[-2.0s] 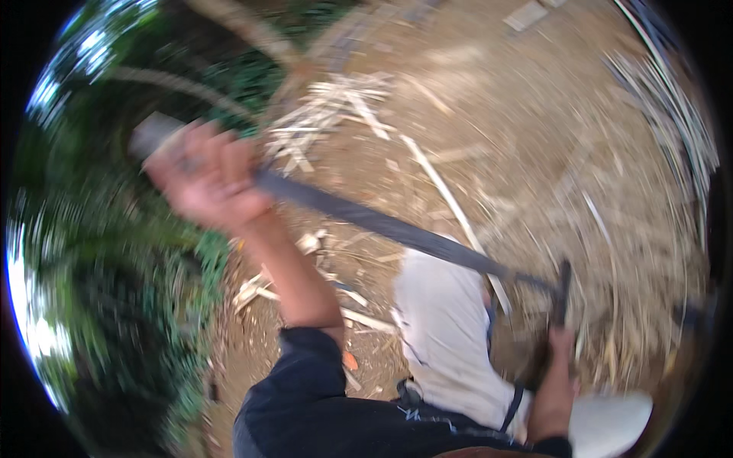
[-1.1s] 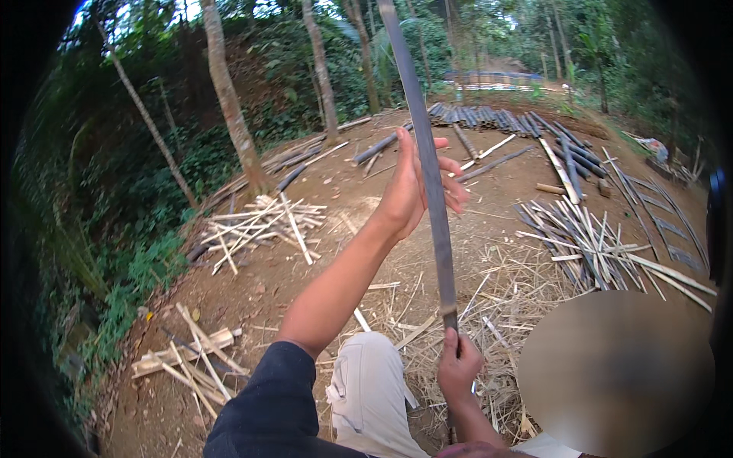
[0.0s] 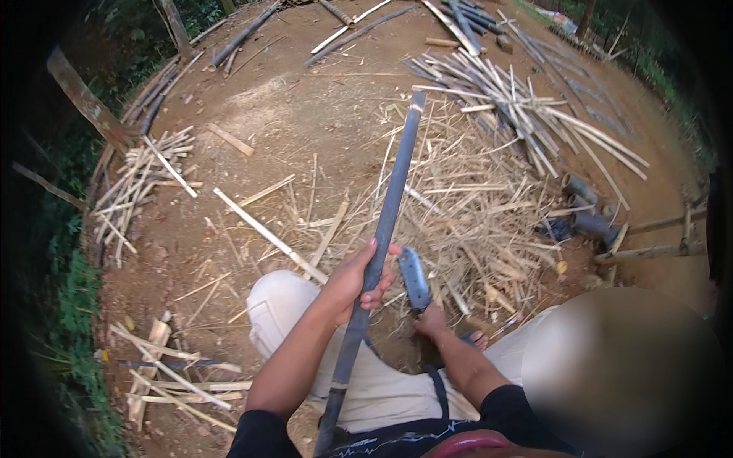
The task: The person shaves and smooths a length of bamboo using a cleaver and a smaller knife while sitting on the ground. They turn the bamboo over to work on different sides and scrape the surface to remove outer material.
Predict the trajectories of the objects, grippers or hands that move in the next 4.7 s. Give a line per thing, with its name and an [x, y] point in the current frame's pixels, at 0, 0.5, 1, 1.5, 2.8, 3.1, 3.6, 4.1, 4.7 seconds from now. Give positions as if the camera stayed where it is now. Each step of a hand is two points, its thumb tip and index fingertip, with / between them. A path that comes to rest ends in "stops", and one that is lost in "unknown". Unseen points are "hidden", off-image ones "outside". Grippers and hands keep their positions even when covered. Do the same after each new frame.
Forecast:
cleaver with perforated blade and wooden handle: [417, 286] [489, 212] [511, 270] [486, 305] [415, 363] [495, 282] [480, 277] [455, 291] [504, 241]
long bamboo strip with dark skin and pale inside: [374, 266] [418, 248] [463, 316] [424, 344] [428, 327] [425, 342] [416, 343] stops
left hand: [372, 241]/[396, 255] [406, 233]/[425, 260] [456, 313]/[453, 339] [409, 362]/[401, 371] [402, 346]/[406, 365] [402, 357]/[404, 379] [391, 363]/[389, 382] [390, 365]/[385, 379] [390, 370]/[382, 383]
right hand: [416, 323]/[431, 310] [486, 248]/[496, 251] [525, 330]/[544, 315] [498, 341]/[511, 333] [448, 376]/[461, 366] [502, 319]/[510, 319] [493, 312]/[504, 308] [487, 316]/[494, 306] [507, 278]/[516, 277]

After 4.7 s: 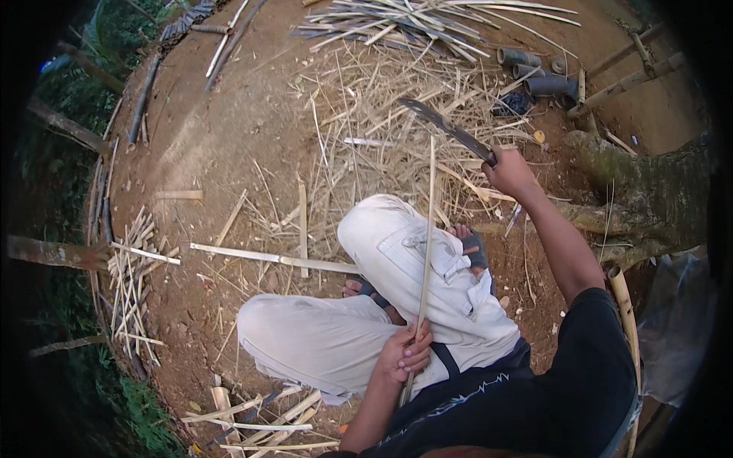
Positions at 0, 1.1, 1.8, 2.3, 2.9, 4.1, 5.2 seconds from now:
cleaver with perforated blade and wooden handle: [464, 139] [451, 161] [449, 116] [439, 60] [459, 267] [446, 267] [468, 188]
long bamboo strip with dark skin and pale inside: [425, 284] [421, 277] [425, 276] [416, 259] [438, 238] [434, 239] [298, 242]
left hand: [417, 322]/[416, 338] [419, 308]/[427, 336] [417, 255]/[448, 291] [407, 351]/[423, 362] [434, 288]/[440, 300] [424, 337]/[432, 348] [312, 286]/[331, 293]
right hand: [487, 173]/[495, 167] [482, 183]/[489, 177] [424, 171]/[445, 172] [415, 88]/[427, 99] [499, 262]/[499, 248] [483, 240]/[490, 240] [480, 214]/[490, 213]

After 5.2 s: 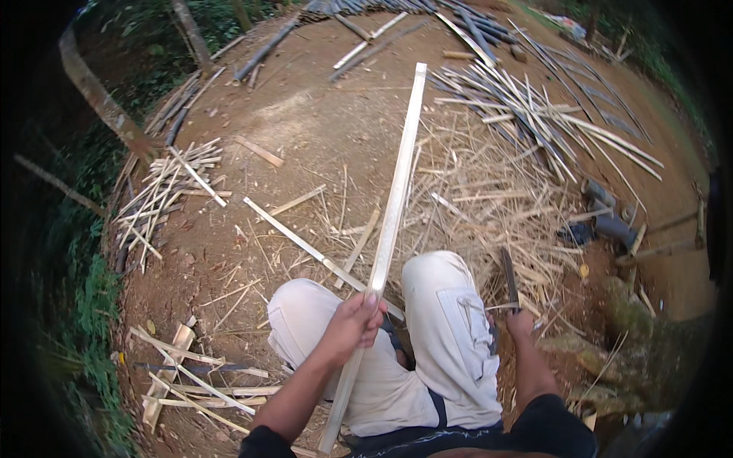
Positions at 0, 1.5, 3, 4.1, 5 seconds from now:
long bamboo strip with dark skin and pale inside: [384, 252] [478, 86] hidden hidden hidden
long bamboo strip with dark skin and pale inside: [321, 259] [321, 259] [321, 259] [343, 204] [284, 233]
left hand: [374, 292]/[384, 307] [384, 179]/[389, 178] [471, 189]/[468, 201] [261, 171]/[243, 198] [221, 292]/[252, 265]
right hand: [509, 312]/[517, 316] [527, 186]/[533, 192] [372, 331]/[371, 322] [432, 285]/[439, 282] [456, 251]/[462, 231]

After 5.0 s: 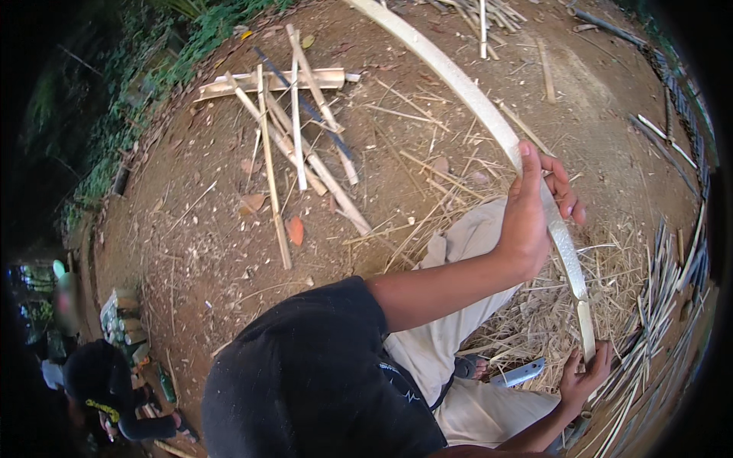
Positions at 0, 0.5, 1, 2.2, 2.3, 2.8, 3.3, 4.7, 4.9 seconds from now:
cleaver with perforated blade and wooden handle: [515, 376] hidden hidden [496, 369] [497, 369] [505, 391] [500, 357] [592, 308] [580, 296]
long bamboo strip with dark skin and pale inside: [507, 140] [415, 228] [486, 319] [482, 304] [482, 310] [476, 338] [464, 344] [528, 215] [521, 172]
left hand: [517, 145]/[562, 179] [512, 349]/[515, 302] [523, 340]/[512, 339] [502, 347]/[488, 356] [506, 349]/[491, 358] [509, 363]/[490, 374] [488, 376]/[474, 381] [451, 250]/[467, 207] [507, 65]/[567, 102]
right hand: [578, 349]/[592, 348] [612, 370]/[600, 392] [517, 348]/[550, 340] [472, 379]/[477, 387] [477, 380]/[476, 386] [486, 408]/[499, 413] [497, 396]/[504, 402] [609, 294]/[606, 300] [602, 284]/[593, 288]

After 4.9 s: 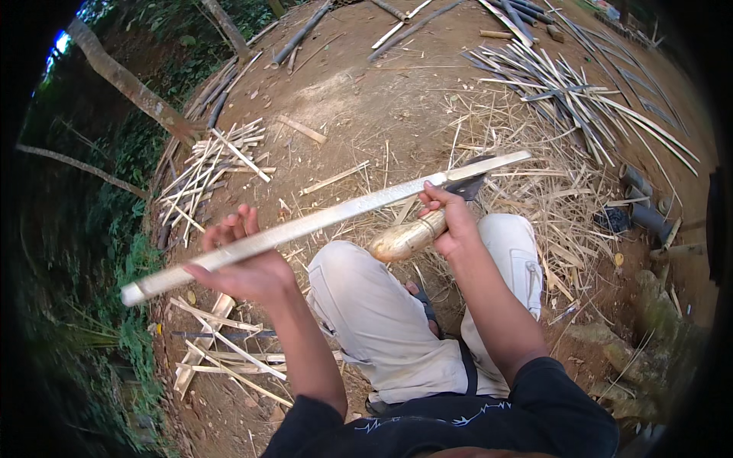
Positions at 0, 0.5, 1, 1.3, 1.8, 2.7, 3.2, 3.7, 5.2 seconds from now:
cleaver with perforated blade and wooden handle: [456, 195] [492, 266] [467, 217] [486, 195] [489, 197] [455, 240] [423, 232] [408, 232] [461, 255]
long bamboo strip with dark skin and pale inside: [344, 212] [422, 160] hidden hidden hidden [382, 157] [372, 166] [376, 163] [378, 161]
left hand: [187, 268]/[218, 232] outside/[395, 21] outside/[422, 21] outside/[429, 31] outside/[430, 33] [276, 84]/[307, 101] [264, 90]/[291, 106] [281, 88]/[302, 101] [261, 87]/[295, 107]
right hand: [429, 180]/[433, 190] [480, 274]/[480, 282] [467, 223]/[463, 244] [472, 216]/[473, 228] [473, 216]/[472, 231] [453, 263]/[457, 267] [428, 263]/[435, 264] [429, 266]/[438, 261] [457, 272]/[462, 278]

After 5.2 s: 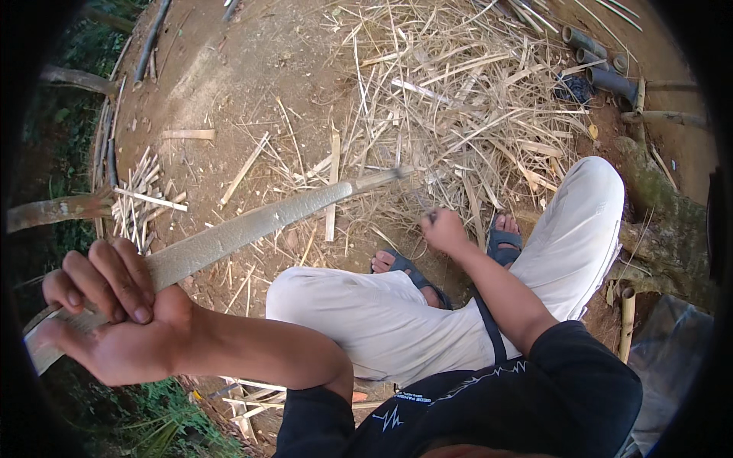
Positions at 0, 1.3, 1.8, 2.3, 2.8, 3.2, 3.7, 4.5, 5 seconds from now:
cleaver with perforated blade and wooden handle: [421, 197] [366, 224] [402, 207] [422, 196] [416, 197] [410, 197] [401, 198] [348, 245] [389, 218]
long bamboo strip with dark skin and pale inside: [240, 230] [260, 271] [264, 252] [273, 250] [266, 250] [237, 250] [235, 263] [229, 290] [223, 288]
left hand: [42, 328]/[78, 307] [107, 419]/[142, 394] [89, 408]/[130, 383] [93, 414]/[135, 385] [88, 397]/[121, 376] [61, 341]/[89, 312] [93, 355]/[118, 321] [108, 385]/[126, 343] [109, 373]/[131, 347]
right hand: [426, 220]/[433, 221] [401, 256]/[408, 242] [417, 244]/[420, 240] [432, 222]/[439, 226] [425, 224]/[433, 225] [418, 220]/[430, 229] [412, 211]/[407, 230] [379, 247]/[374, 270] [400, 227]/[394, 250]

